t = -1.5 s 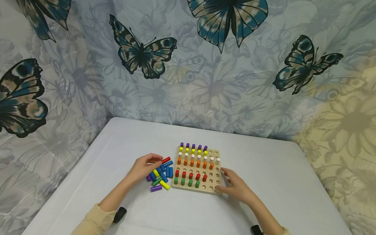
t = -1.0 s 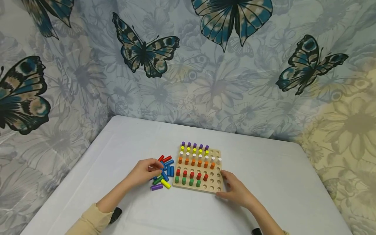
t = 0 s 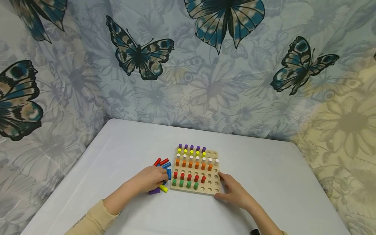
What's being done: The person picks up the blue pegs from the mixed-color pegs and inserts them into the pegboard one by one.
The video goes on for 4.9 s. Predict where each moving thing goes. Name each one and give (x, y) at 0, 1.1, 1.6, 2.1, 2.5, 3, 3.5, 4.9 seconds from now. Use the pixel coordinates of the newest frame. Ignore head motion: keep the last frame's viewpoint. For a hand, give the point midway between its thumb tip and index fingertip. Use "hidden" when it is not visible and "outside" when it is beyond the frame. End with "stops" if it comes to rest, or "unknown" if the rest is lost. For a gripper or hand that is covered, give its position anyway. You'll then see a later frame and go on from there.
blue cylindrical peg: hidden (163, 180) (162, 175) (168, 166) (180, 165) (197, 167) (209, 170) (218, 173)
left hand: (170, 184) (170, 185) (168, 178) (174, 168) (185, 164) (204, 167) (217, 170) (225, 175)

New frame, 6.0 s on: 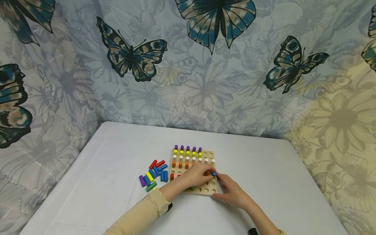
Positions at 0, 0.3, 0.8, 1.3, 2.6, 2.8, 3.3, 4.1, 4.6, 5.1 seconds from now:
left hand: (220, 176) (219, 174) (214, 171) (206, 166) (170, 164) (165, 165) (160, 168) (160, 178) stops

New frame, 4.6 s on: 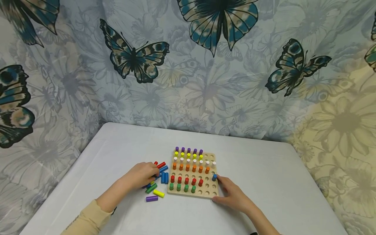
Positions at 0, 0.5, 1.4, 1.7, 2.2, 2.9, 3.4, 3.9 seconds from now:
blue cylindrical peg: hidden hidden hidden (156, 176) (157, 176) (161, 172) (167, 169) (177, 168)
left hand: (161, 180) (162, 180) (162, 180) (163, 180) (164, 178) (167, 171) (173, 169) (183, 167)

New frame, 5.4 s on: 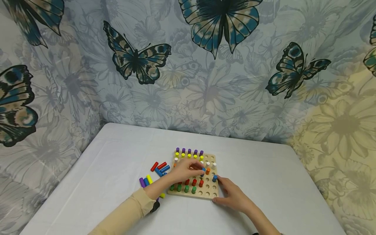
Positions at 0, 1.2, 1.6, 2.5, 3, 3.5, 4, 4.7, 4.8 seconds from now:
blue cylindrical peg: (203, 172) (208, 176) stops
left hand: (209, 171) (215, 176) (215, 177) (216, 179) (216, 178) (214, 174) (203, 168) (186, 164) (183, 163)

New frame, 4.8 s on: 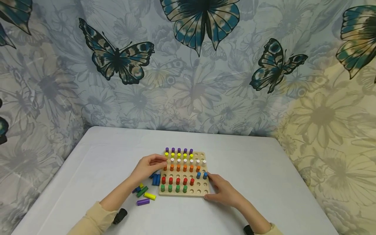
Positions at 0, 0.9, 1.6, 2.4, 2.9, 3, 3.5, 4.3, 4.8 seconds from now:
blue cylindrical peg: (149, 174) (149, 174) (149, 174) hidden hidden hidden hidden (149, 172) (156, 169)
left hand: (172, 162) (157, 169) (156, 178) (156, 179) (156, 178) (156, 178) (156, 178) (156, 175) (160, 169)

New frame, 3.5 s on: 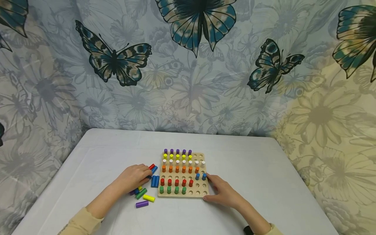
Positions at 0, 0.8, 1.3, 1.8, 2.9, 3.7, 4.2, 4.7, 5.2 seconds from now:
blue cylindrical peg: hidden (148, 174) (154, 170) (158, 169) (177, 168) (187, 172) (190, 173) stops
left hand: (155, 180) (154, 177) (158, 171) (162, 167) (182, 167) (193, 170) (197, 172) stops

